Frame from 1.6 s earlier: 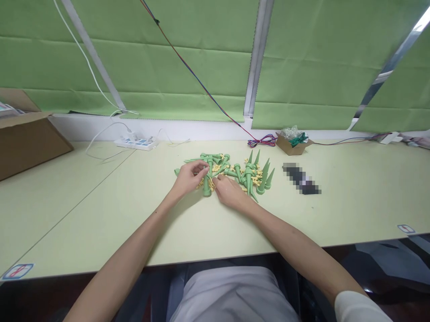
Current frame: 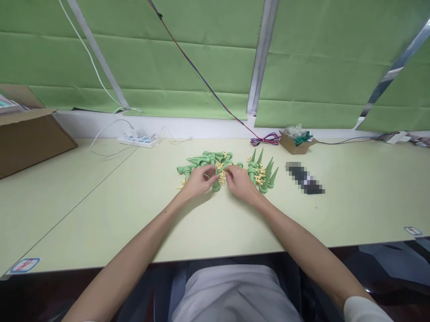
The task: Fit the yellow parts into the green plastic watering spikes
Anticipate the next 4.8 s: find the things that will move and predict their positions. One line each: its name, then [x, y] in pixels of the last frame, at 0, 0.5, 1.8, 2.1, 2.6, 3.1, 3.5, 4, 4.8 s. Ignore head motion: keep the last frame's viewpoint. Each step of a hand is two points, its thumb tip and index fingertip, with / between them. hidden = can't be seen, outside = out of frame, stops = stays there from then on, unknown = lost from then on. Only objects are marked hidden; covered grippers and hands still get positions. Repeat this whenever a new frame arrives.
green plastic watering spike: [216, 185] [218, 184] [217, 180] [217, 180] [218, 182] [220, 181] [220, 175] [222, 172] [224, 181]
left hand: [220, 176]/[218, 178] [224, 176]/[217, 181] [222, 171]/[212, 179] [222, 170]/[212, 178] [222, 172]/[215, 179] [221, 174]/[218, 177] [220, 177]/[223, 173] [221, 165]/[216, 180] [226, 175]/[218, 183]

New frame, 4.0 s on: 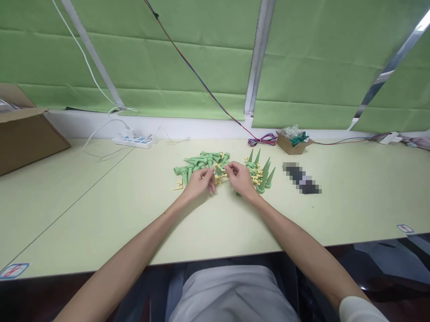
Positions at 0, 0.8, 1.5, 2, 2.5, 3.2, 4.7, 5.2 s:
green plastic watering spike: [219, 173] [222, 182] [218, 171] [218, 172] [217, 167] stops
left hand: [218, 166]/[213, 180] [224, 176]/[216, 183] [223, 176]/[218, 171] [217, 164]/[218, 181] [223, 175]/[218, 179] [219, 176]/[221, 171] [220, 175]/[221, 171] [219, 172]/[216, 171]

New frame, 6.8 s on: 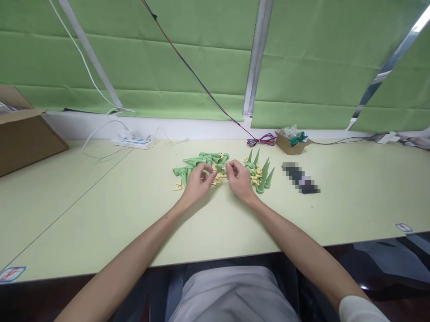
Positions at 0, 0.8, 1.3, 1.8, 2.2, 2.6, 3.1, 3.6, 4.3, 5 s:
green plastic watering spike: [219, 168] [220, 179] [217, 172] [218, 168] [216, 172] [217, 175] [216, 168] [220, 165] [218, 171] [216, 173]
left hand: [217, 172]/[213, 173] [220, 171]/[213, 183] [223, 178]/[220, 173] [218, 167]/[215, 174] [216, 163]/[219, 177] [219, 168]/[217, 178] [224, 179]/[222, 175] [219, 171]/[218, 162] [216, 165]/[222, 182] [223, 179]/[217, 170]

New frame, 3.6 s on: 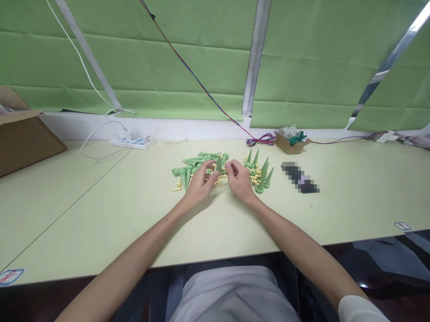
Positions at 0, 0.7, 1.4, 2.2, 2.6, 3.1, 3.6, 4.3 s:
green plastic watering spike: [219, 165] [217, 171] [216, 173] [215, 170] [216, 175] [216, 170] [217, 172] [219, 175]
left hand: [219, 171]/[217, 162] [216, 165]/[221, 182] [223, 179]/[217, 170] [217, 167]/[218, 182] [216, 168]/[219, 179] [223, 176]/[219, 181] [222, 178]/[222, 173] [221, 170]/[217, 184]

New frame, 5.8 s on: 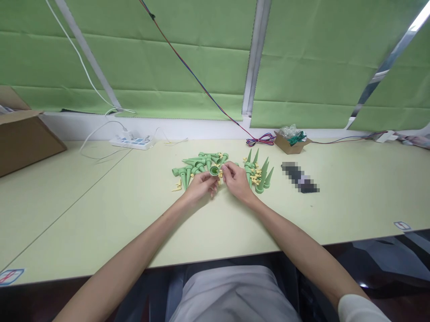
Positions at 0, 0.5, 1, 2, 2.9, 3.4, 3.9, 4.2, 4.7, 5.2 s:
green plastic watering spike: [214, 171] [213, 174] [217, 170] [217, 171] [221, 181] [215, 172] [214, 173] [214, 172] [212, 175] [217, 174]
left hand: [223, 175]/[219, 181] [215, 164]/[217, 177] [221, 172]/[218, 177] [219, 175]/[217, 166] [223, 174]/[215, 182] [222, 177]/[218, 173] [223, 177]/[217, 173] [220, 173]/[213, 177] [215, 165]/[220, 178] [219, 170]/[218, 178]

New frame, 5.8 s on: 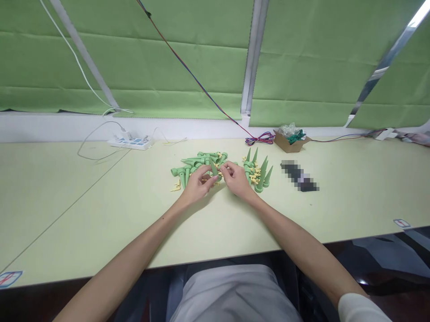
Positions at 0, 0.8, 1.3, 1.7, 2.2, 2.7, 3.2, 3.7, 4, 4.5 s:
left hand: [221, 176]/[217, 176] [222, 174]/[218, 169] [216, 167]/[219, 187] [219, 170]/[216, 185] [221, 178]/[217, 172] [224, 178]/[217, 168] [210, 161]/[217, 183] [215, 167]/[218, 180] [219, 171]/[216, 181] [221, 178]/[214, 180]

